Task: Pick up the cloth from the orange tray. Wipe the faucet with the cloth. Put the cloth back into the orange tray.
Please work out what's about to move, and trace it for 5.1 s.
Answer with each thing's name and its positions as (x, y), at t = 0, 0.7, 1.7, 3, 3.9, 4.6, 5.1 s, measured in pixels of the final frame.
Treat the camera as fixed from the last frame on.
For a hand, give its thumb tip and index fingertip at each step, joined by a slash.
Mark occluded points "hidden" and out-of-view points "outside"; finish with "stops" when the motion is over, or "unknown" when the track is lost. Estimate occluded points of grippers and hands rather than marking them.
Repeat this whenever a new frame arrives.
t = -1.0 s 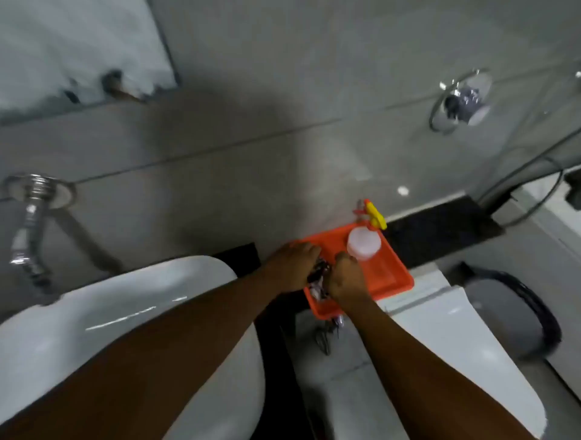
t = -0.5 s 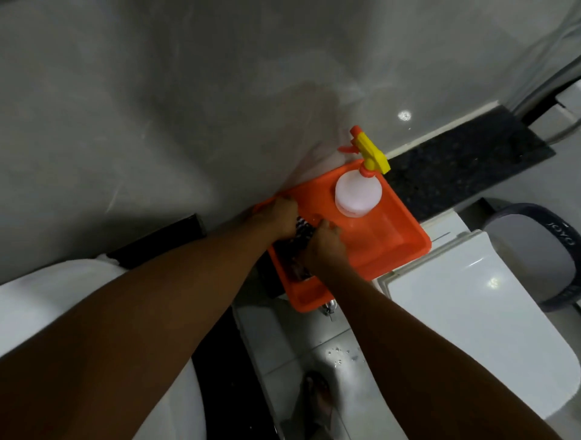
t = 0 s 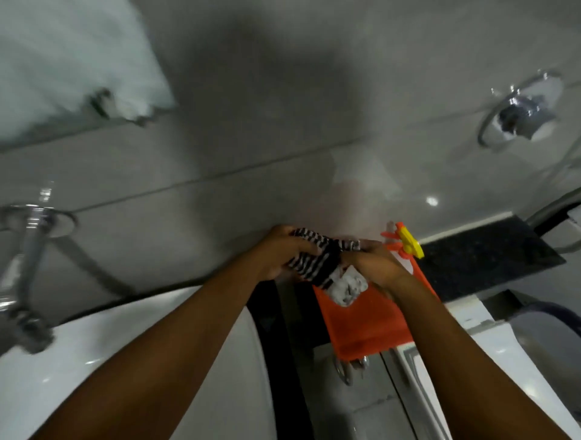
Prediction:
black and white checked cloth: (327, 265) (15, 236) (56, 232) (51, 233) (64, 342) (297, 318) (350, 306)
left hand: (318, 255)/(318, 244) outside (50, 231)/(70, 229) (32, 224)/(66, 231) (66, 349)/(52, 323) (284, 293)/(276, 281) (341, 292)/(343, 279)
right hand: (341, 261)/(336, 254) (27, 233)/(43, 206) (134, 199)/(95, 161) (129, 202)/(93, 162) (133, 204)/(99, 160) (305, 331)/(305, 317) (352, 314)/(357, 310)

